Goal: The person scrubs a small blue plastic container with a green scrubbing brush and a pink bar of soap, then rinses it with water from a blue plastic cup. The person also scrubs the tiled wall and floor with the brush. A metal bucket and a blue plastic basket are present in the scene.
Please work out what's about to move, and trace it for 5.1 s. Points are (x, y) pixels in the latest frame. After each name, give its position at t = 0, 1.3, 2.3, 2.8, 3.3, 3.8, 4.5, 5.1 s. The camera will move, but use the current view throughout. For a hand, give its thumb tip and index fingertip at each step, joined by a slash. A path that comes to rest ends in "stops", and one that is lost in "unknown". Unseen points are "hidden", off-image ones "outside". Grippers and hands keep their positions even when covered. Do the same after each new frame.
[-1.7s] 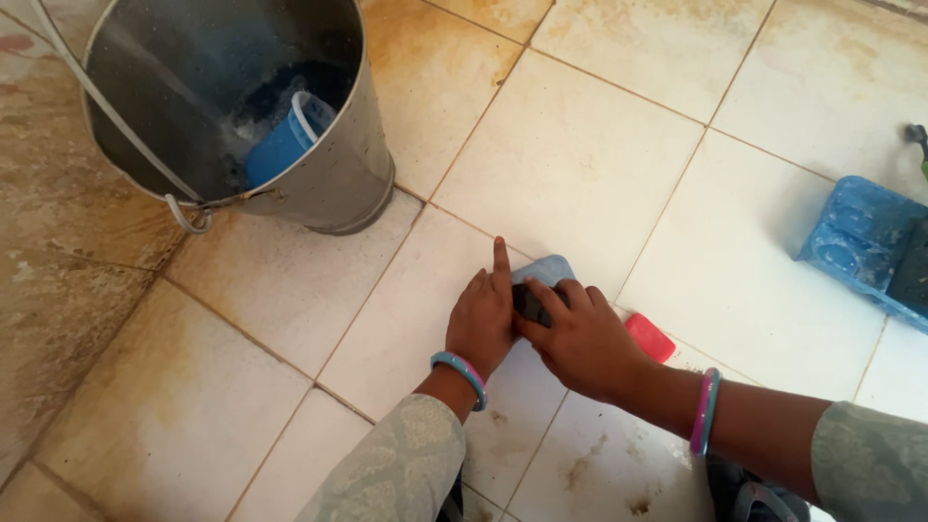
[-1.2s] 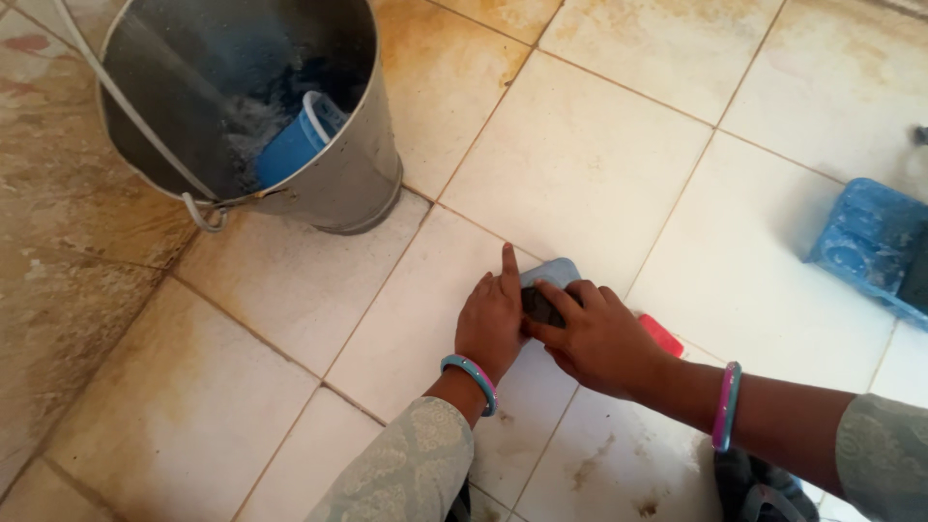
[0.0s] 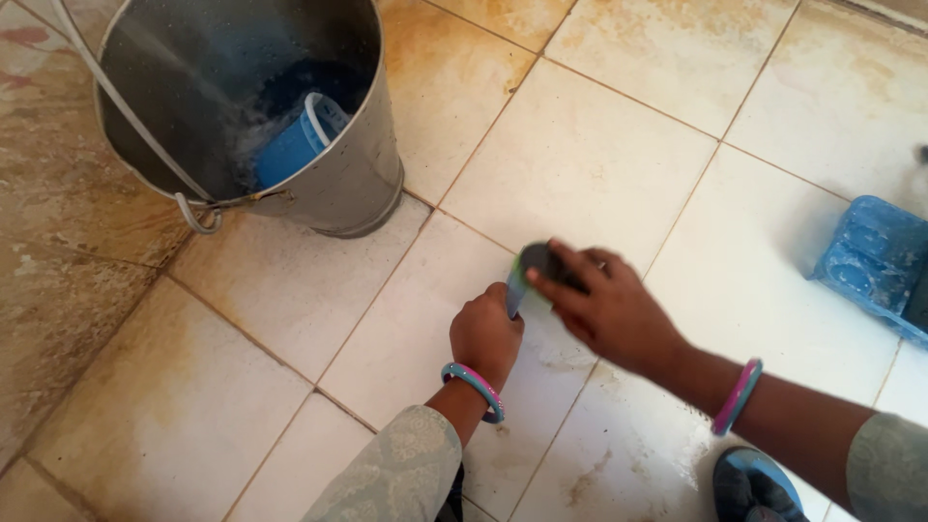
small blue plastic soap container: (516, 287) (500, 280) (505, 291) (509, 310) (505, 312) (500, 321) stops
black scrubbing brush with green bristles: (552, 271) (576, 276) (516, 290) (529, 310) (532, 309) (508, 308) stops
left hand: (515, 316)/(506, 304) (493, 300)/(475, 259) (509, 335)/(474, 251) (488, 340)/(492, 255) (488, 344)/(488, 249) (486, 340)/(487, 249) (490, 341)/(491, 252) (489, 343)/(490, 257)
right hand: (558, 313)/(527, 276) (575, 312)/(556, 247) (525, 323)/(493, 302) (545, 334)/(516, 320) (558, 337)/(517, 324) (523, 347)/(486, 321) (524, 343)/(491, 320) (515, 345)/(486, 323)

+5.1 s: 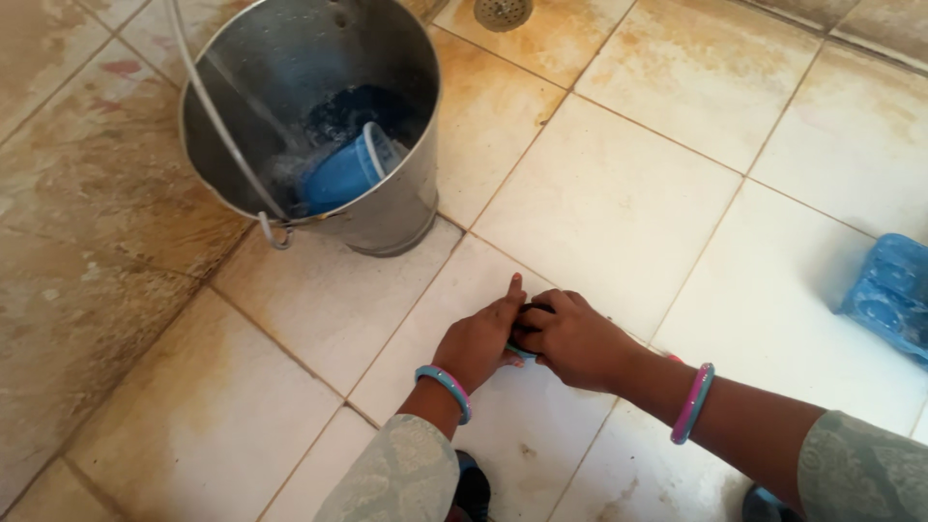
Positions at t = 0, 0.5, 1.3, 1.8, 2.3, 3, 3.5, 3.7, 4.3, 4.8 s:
small blue plastic soap container: (523, 344) (531, 329) (576, 338) (594, 342) (596, 340) (595, 344) (679, 350) (696, 343) (700, 347) (691, 341)
black scrubbing brush with green bristles: (541, 326) (574, 325) (633, 304) stops
pink bar of soap: hidden hidden (678, 380) (778, 321) (884, 283) (861, 292) (847, 297) (861, 298) outside outside
left hand: (515, 362)/(518, 278) (515, 360)/(515, 280) (570, 374)/(552, 288) (583, 378)/(566, 291) (586, 373)/(567, 289) (583, 377)/(570, 294) (649, 377)/(667, 290) (664, 371)/(684, 284) (670, 378)/(695, 291) (660, 376)/(673, 287)
right hand: (541, 364)/(513, 342) (574, 362)/(544, 339) (660, 395)/(683, 368) (747, 331)/(776, 329) (719, 309)/(732, 259) (848, 280)/(846, 239) (825, 308)/(854, 279) (839, 295)/(870, 286) outside outside

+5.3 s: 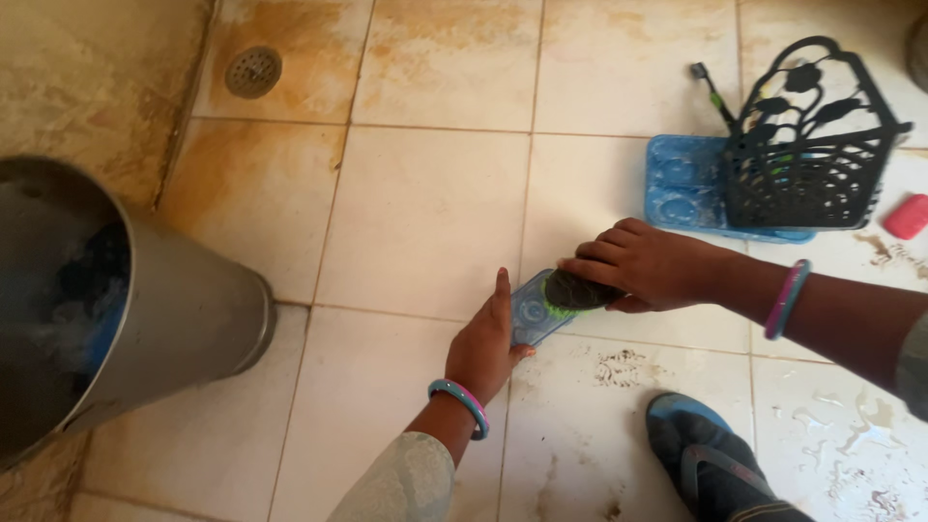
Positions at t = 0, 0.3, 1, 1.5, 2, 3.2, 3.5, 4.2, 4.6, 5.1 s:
small blue plastic soap container: (538, 309) (520, 336) (510, 327) (501, 336) stops
black scrubbing brush with green bristles: (583, 287) (532, 315) (521, 322) (545, 316) (545, 316) (545, 316) (545, 316) (545, 316) (528, 285) (526, 331)
blue plastic mug with white rim: (102, 341) (102, 341) (102, 341) (102, 341) hidden (32, 223) (44, 210) (441, 446) (393, 337) (365, 310)
left hand: (531, 354)/(499, 269) (524, 361)/(492, 274) (516, 360)/(486, 277) (409, 279)/(394, 229) (164, 266)/(147, 245) (9, 230)/outside (19, 282)/outside (460, 413)/(449, 383) (449, 349)/(444, 313) (367, 369)/(351, 299)
right hand: (614, 310)/(556, 271) (548, 342)/(517, 323) (539, 353)/(509, 336) (487, 333)/(454, 297) (409, 287)/(366, 264) (509, 243)/(481, 206) (499, 236)/(484, 222) (496, 339)/(494, 337) (533, 319)/(506, 287) (551, 349)/(492, 321)

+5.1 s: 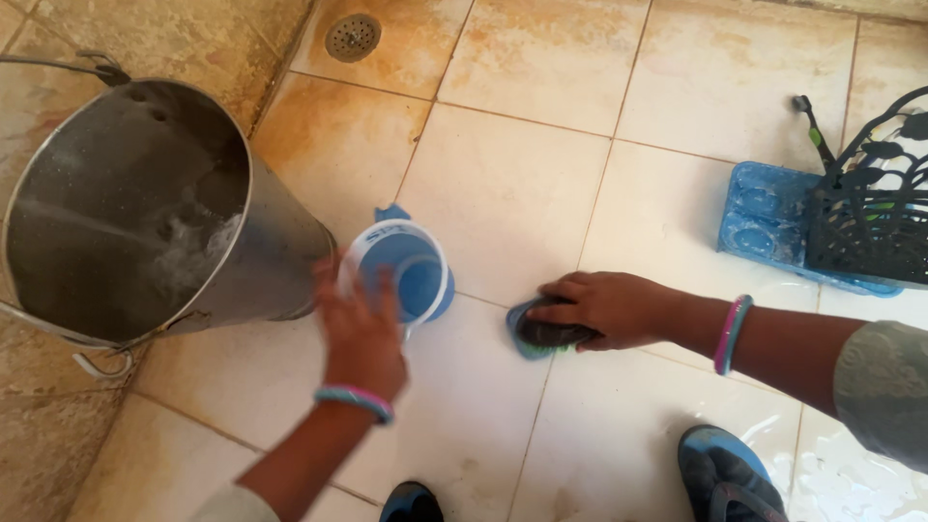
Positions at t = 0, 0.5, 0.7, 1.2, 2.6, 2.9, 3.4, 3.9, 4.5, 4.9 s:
small blue plastic soap container: (532, 328) (547, 334) (540, 347) (547, 335) (537, 343) (535, 334) (528, 344) (536, 340) (540, 333) (532, 341)
black scrubbing brush with green bristles: (561, 326) (581, 316) (551, 332) (570, 328) (549, 333) (559, 329) (538, 330) (552, 323) (562, 317) (546, 332)
left hand: (395, 334)/(393, 261) (531, 372)/(511, 286) (538, 377)/(502, 283) (537, 371)/(520, 284) (533, 367)/(512, 282) (531, 368)/(506, 282) (527, 372)/(506, 282) (528, 372)/(515, 285) stops
right hand: (581, 351)/(526, 311) (608, 357)/(563, 323) (571, 376)/(537, 341) (589, 367)/(558, 339) (555, 370)/(535, 345) (573, 362)/(544, 340) (551, 361)/(529, 344) (572, 355)/(545, 339) (582, 347)/(561, 331) (564, 362)/(546, 347)

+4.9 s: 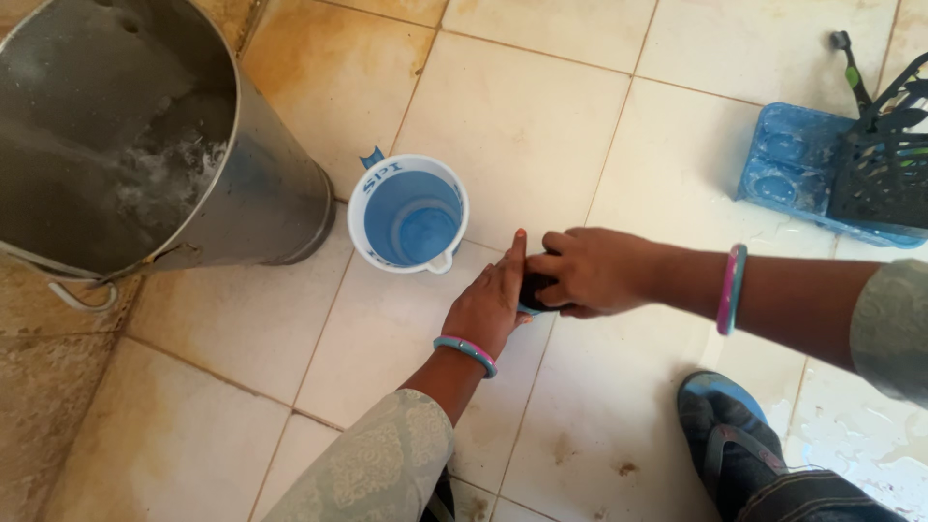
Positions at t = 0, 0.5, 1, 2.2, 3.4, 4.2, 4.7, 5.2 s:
small blue plastic soap container: (534, 294) (534, 283) (545, 255) (529, 225) (538, 189) (325, 184) (354, 224) (408, 240)
black scrubbing brush with green bristles: (550, 286) (641, 185) (593, 242) (601, 201) (555, 218) (630, 236) stops
blue plastic mug with white rim: (409, 216) (409, 216) (409, 216) (409, 216) (409, 216) (409, 216) outside (175, 186)
left hand: (527, 322)/(519, 233) (529, 338)/(525, 314) (506, 223)/(529, 227) (485, 196)/(507, 199) (497, 187)/(516, 184) (326, 193)/(316, 184) (358, 252)/(349, 243) (360, 208)/(378, 214)
right hand: (567, 317)/(549, 302) (631, 213)/(627, 148) (596, 282)/(567, 232) (581, 240)/(561, 193) (559, 267)/(540, 208) (463, 276)/(443, 225) (282, 67)/outside (196, 168)/(193, 179)

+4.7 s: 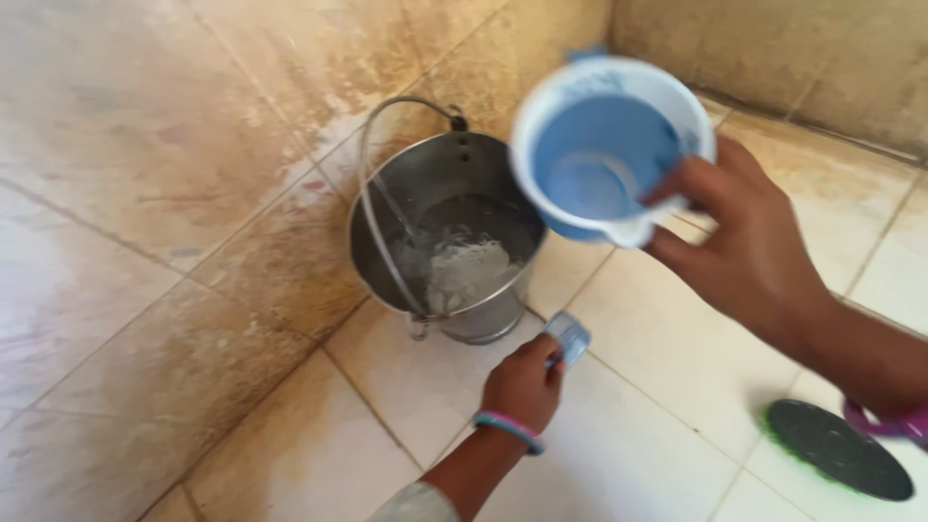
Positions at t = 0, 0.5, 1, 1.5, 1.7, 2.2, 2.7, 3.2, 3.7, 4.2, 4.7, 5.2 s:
small blue plastic soap container: (566, 339) (591, 369) (593, 382) (637, 375) (671, 357) (642, 427) (640, 409) (676, 397) (664, 394) (632, 398) (676, 432) (869, 498)
blue plastic mug with white rim: (610, 152) (459, 263) (495, 175) (692, 255) (728, 269) (726, 327) (732, 338) (757, 309) (757, 299) (734, 344) (732, 353) (732, 353)
left hand: (559, 362)/(555, 353) (563, 328)/(571, 338) (580, 350)/(582, 356) (642, 358)/(641, 343) (657, 384)/(668, 353) (641, 466)/(656, 430) (642, 420)/(651, 410) (670, 375)/(661, 369) (675, 398)/(670, 378) (627, 427)/(636, 412) (668, 471)/(674, 462) (855, 513)/(854, 491)
right hand: (642, 240)/(655, 206) (489, 260)/(476, 265) (536, 245)/(538, 219) (744, 313)/(759, 294) (776, 333)/(793, 315) (779, 381)/(784, 377) (775, 390)/(786, 367) (821, 359)/(840, 371) (819, 345)/(838, 360) (752, 398)/(746, 363) (798, 422)/(823, 360) outside

